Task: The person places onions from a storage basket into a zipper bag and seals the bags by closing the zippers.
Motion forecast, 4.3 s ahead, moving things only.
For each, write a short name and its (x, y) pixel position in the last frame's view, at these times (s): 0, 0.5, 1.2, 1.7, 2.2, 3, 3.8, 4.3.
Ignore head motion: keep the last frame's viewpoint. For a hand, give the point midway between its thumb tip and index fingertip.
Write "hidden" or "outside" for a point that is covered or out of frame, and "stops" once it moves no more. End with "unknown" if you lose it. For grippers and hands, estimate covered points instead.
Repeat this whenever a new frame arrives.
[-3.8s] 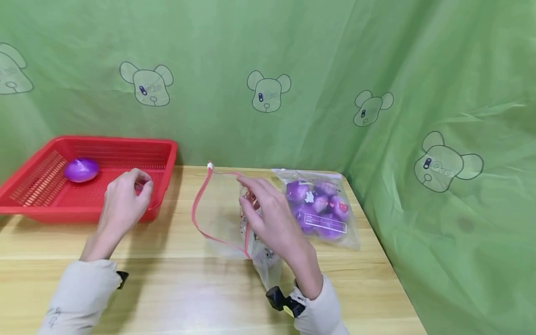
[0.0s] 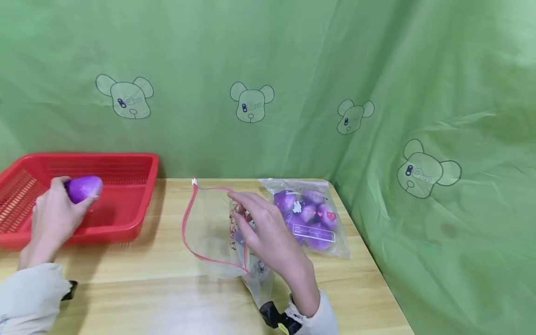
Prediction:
purple onion: (85, 189) (129, 182) (156, 183) (184, 198) (214, 220) (217, 234) (232, 247) (227, 242)
clear bag with red zipper: (226, 236) (226, 237) (224, 233) (224, 234) (229, 236) (231, 236) (233, 245) (234, 233)
left hand: (101, 186) (143, 180) (169, 184) (197, 201) (227, 223) (223, 233) (196, 191) (186, 217)
right hand: (246, 203) (244, 202) (244, 201) (244, 201) (247, 200) (255, 198) (252, 205) (263, 204)

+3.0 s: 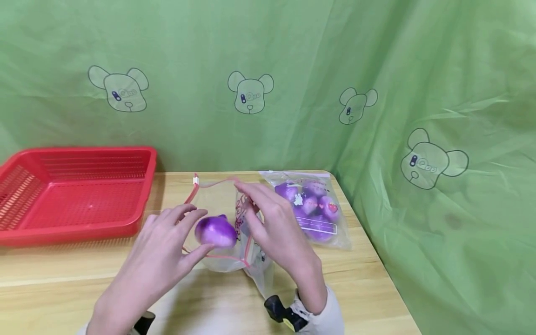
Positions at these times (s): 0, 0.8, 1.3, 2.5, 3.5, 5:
purple onion: (216, 232) (231, 242) (228, 237) hidden (226, 243) (225, 237)
left hand: (223, 229) (194, 187) (185, 214) (203, 212) (196, 207) (177, 201)
right hand: (255, 193) (252, 201) (263, 200) (206, 210) (216, 201) (264, 184)

